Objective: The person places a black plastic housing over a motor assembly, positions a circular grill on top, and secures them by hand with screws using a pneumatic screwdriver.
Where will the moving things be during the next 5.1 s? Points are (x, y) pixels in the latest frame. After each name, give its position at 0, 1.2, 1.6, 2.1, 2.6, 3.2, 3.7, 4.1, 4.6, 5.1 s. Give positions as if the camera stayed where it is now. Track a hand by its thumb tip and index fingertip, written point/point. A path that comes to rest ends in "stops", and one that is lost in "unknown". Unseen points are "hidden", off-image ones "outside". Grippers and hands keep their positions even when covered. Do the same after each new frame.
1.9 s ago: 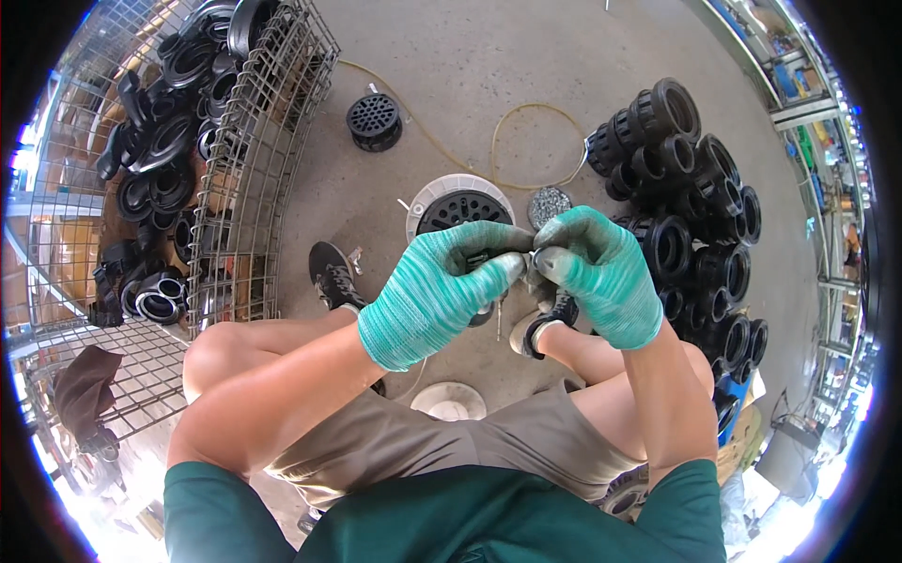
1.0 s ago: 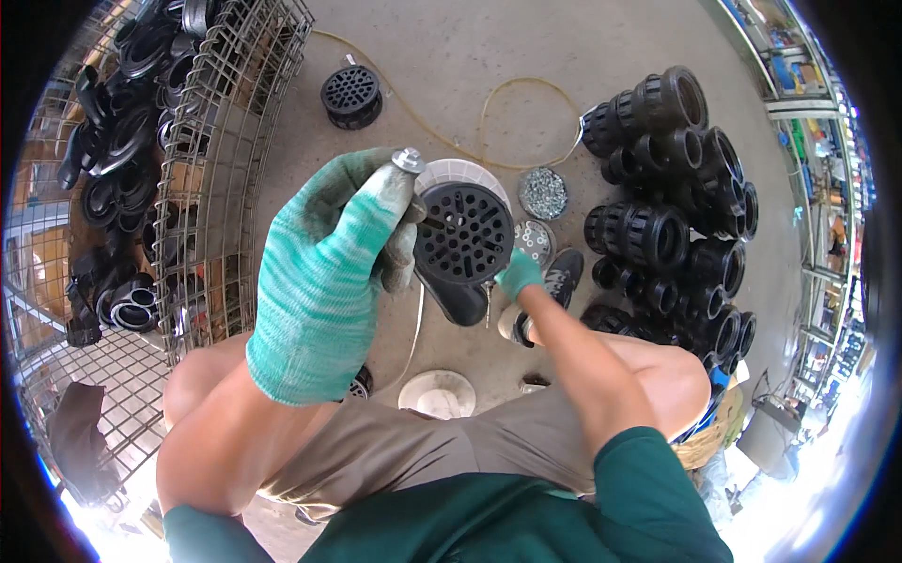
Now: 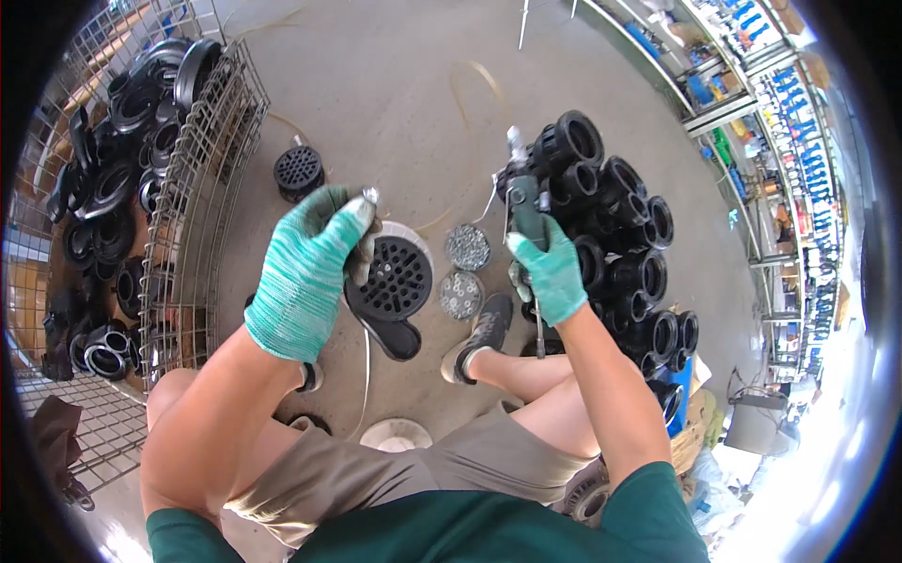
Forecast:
green pneumatic screwdriver: (524, 211) (536, 162) (531, 166) (523, 168) (529, 174) (484, 183) (477, 194) (470, 197) (464, 186) (414, 215)
silver screw with washer: (371, 197) (390, 241) (386, 249) (384, 251) (384, 240) (379, 247) (389, 245) stops
left hand: (369, 200)/(375, 199) (391, 248)/(391, 246) (387, 252)/(387, 246) (381, 259)/(380, 251) (380, 247)/(378, 237) (377, 257)/(375, 244) (383, 252)/(377, 239) (383, 253)/(376, 239) (385, 256)/(377, 233) (393, 265)/(386, 238)
right hand: (513, 235)/(521, 224) (539, 124)/(538, 123) (533, 128)/(529, 129) (529, 134)/(520, 132) (538, 137)/(520, 138) (455, 179)/(469, 156) (438, 202)/(453, 166) (430, 201)/(447, 167) (424, 196)/(431, 162) (381, 236)/(379, 205)

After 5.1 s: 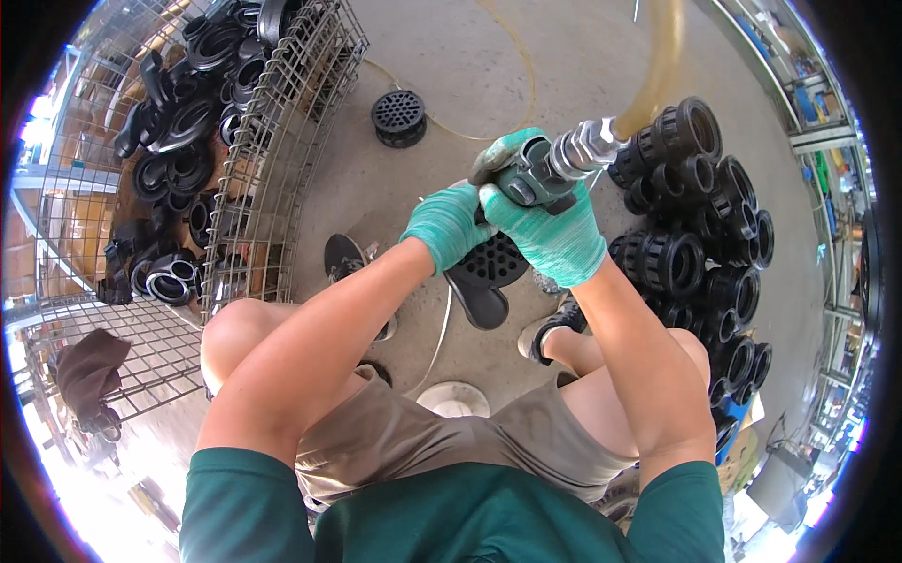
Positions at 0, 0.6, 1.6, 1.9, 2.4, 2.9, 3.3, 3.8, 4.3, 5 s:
green pneumatic screwdriver: (527, 180) (652, 149) (593, 188) (588, 189) (615, 185) (608, 188) (606, 189) (594, 191) (701, 193) (684, 189)
silver screw with washer: hidden hidden (520, 198) (514, 203) (503, 213) (536, 209) (532, 203) (530, 207) (504, 215) (509, 235)
left hand: (490, 227)/(486, 198) (465, 189)/(476, 177) (512, 177)/(525, 185) (530, 194)/(524, 187) (522, 215)/(529, 192) (522, 200)/(531, 197) (524, 198)/(533, 199) (528, 209)/(526, 197) (506, 211)/(503, 212) (514, 236)/(509, 232)
right hand: (486, 198)/(489, 163) (610, 147)/(619, 103) (548, 211)/(553, 193) (536, 211)/(546, 195) (565, 195)/(575, 192) (557, 208)/(563, 199) (555, 203)/(562, 193) (544, 208)/(546, 195) (712, 152)/(695, 148) (700, 147)/(687, 145)

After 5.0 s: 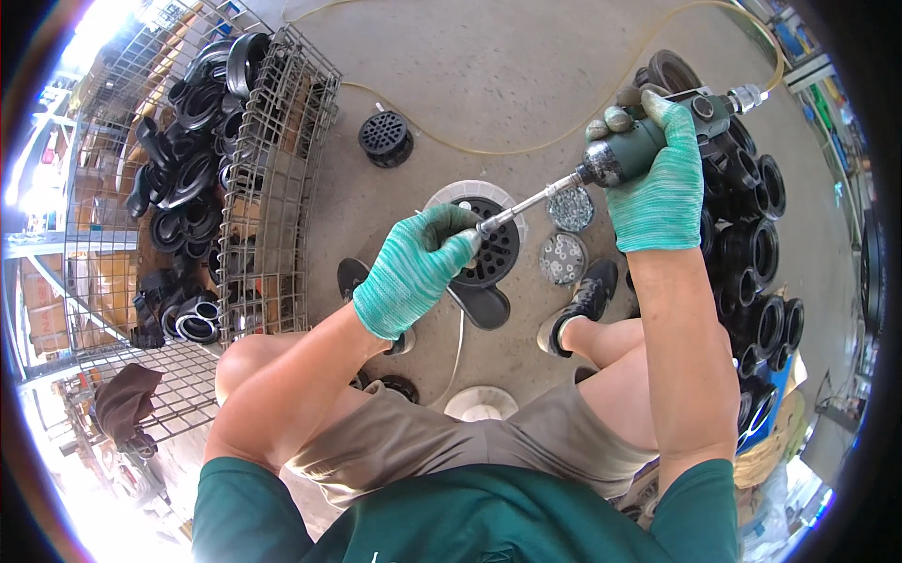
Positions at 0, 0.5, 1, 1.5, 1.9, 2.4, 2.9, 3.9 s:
green pneumatic screwdriver: (645, 144) (605, 161) (583, 198) (543, 233) (537, 224) (654, 149) (513, 230) (529, 180)
silver screw with washer: (479, 231) (498, 243) (506, 247) hidden hidden hidden hidden (502, 252)
silver screw with washer: hidden hidden hidden hidden hidden (486, 227) (484, 219) (478, 201)
left hand: (479, 231)/(480, 228) (494, 254)/(491, 236) (500, 251)/(497, 238) (498, 254)/(492, 247) (504, 255)/(497, 245) (472, 233)/(496, 210) (481, 208)/(498, 194) (472, 200)/(481, 182)
right hand: (650, 93)/(637, 95) (571, 148)/(580, 129) (536, 200)/(550, 170) (492, 250)/(491, 215) (494, 248)/(491, 210) (626, 131)/(626, 109) (503, 251)/(499, 204) (489, 213)/(493, 174)

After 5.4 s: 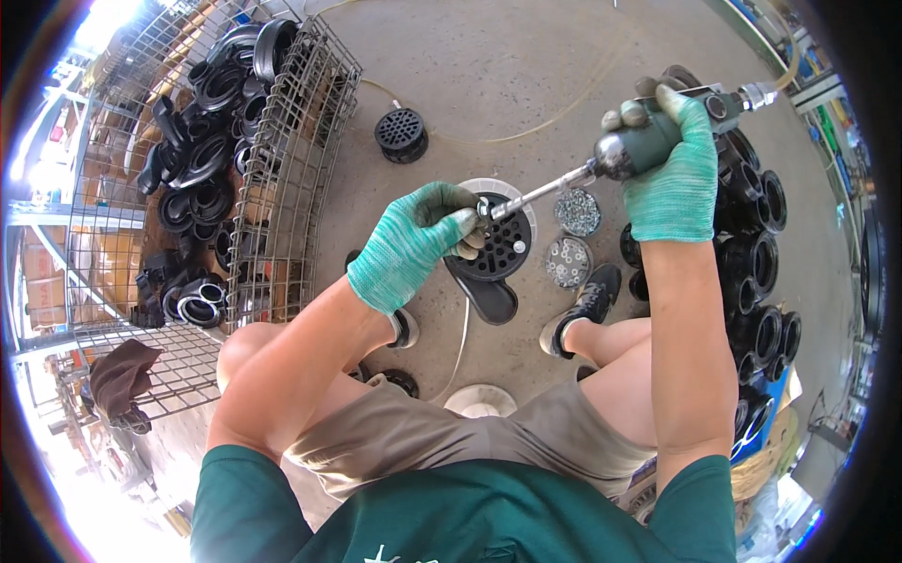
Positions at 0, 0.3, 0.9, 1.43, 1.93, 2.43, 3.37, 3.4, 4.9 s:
green pneumatic screwdriver: (658, 138) (643, 138) (598, 154) (550, 171) (490, 209) (468, 240) (471, 239) (468, 240) (505, 143)
silver screw with washer: (483, 207) (481, 207) (464, 229) (459, 256) hidden hidden hidden hidden (461, 256)
left hand: (474, 212)/(477, 203) (470, 209)/(473, 202) (459, 233)/(461, 220) (457, 255)/(461, 240) (463, 245)/(470, 235) (468, 234)/(474, 203) (474, 275)/(485, 201) (475, 275)/(486, 202) unknown
right hand: (665, 88)/(650, 89) (652, 84)/(635, 87) (593, 112)/(584, 112) (517, 160)/(527, 144) (445, 234)/(443, 202) (427, 276)/(411, 223) (431, 267)/(427, 244) (431, 268)/(428, 244) (464, 161)/(463, 142)

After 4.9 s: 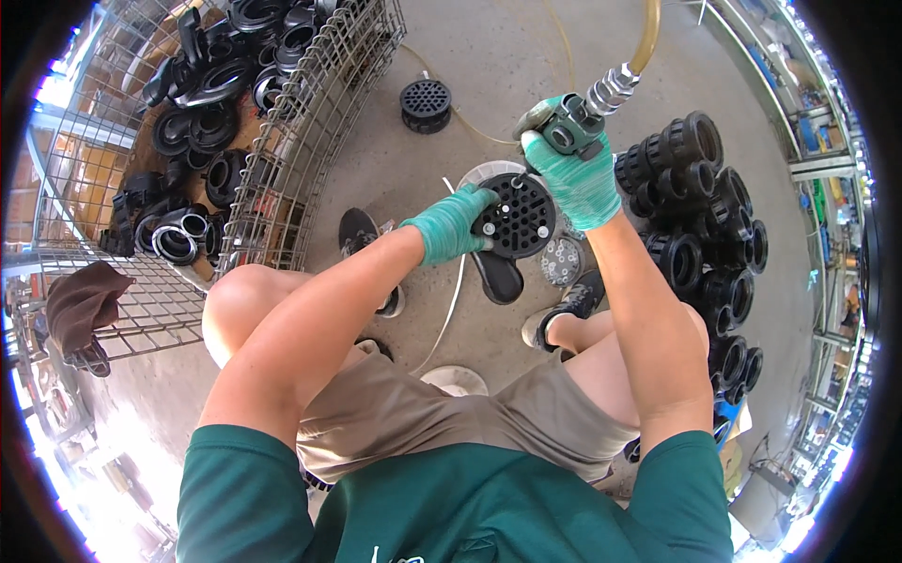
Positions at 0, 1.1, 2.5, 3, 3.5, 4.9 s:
green pneumatic screwdriver: (569, 132) (646, 214) (651, 188) (662, 195) (589, 176) (536, 201)
right hand: (527, 137)/(531, 120) (607, 209)/(615, 186) (606, 185)/(617, 153) (619, 194)/(630, 162) (542, 175)/(556, 141) (490, 212)/(496, 179)

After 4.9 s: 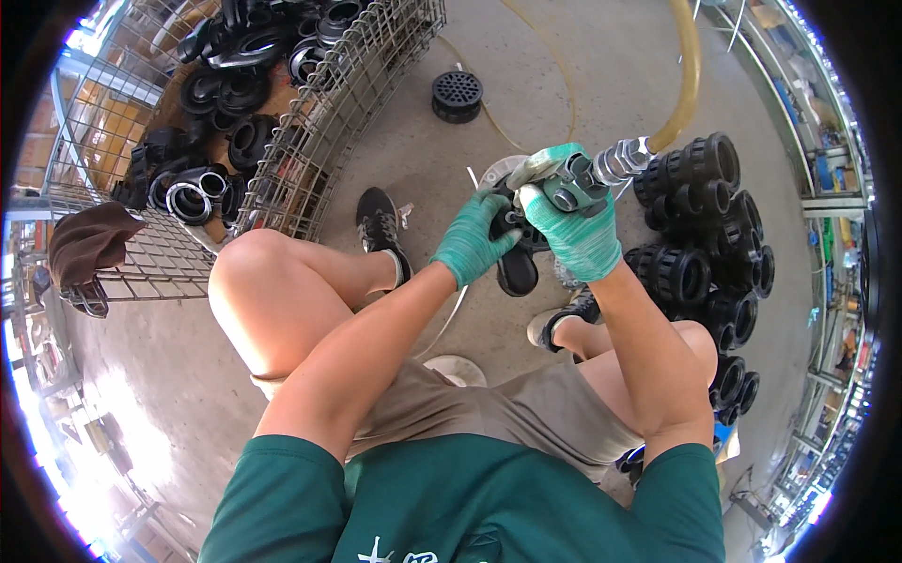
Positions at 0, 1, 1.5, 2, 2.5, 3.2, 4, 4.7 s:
green pneumatic screwdriver: (567, 190) (654, 159) (619, 204) (645, 184) (629, 188) (603, 188) (602, 216) hidden
left hand: (515, 235)/(509, 199) (501, 215)/(501, 198) (610, 266)/(593, 223) (610, 239)/(606, 202) (606, 244)/(595, 201) (593, 255)/(589, 211) (631, 178)/(612, 138) (577, 146)/(558, 116)
right hand: (521, 196)/(531, 164) (632, 143)/(633, 138) (620, 177)/(604, 173) (648, 166)/(642, 140) (623, 169)/(623, 160) (596, 182)/(586, 191) (588, 211)/(594, 209) (509, 263)/(521, 257)

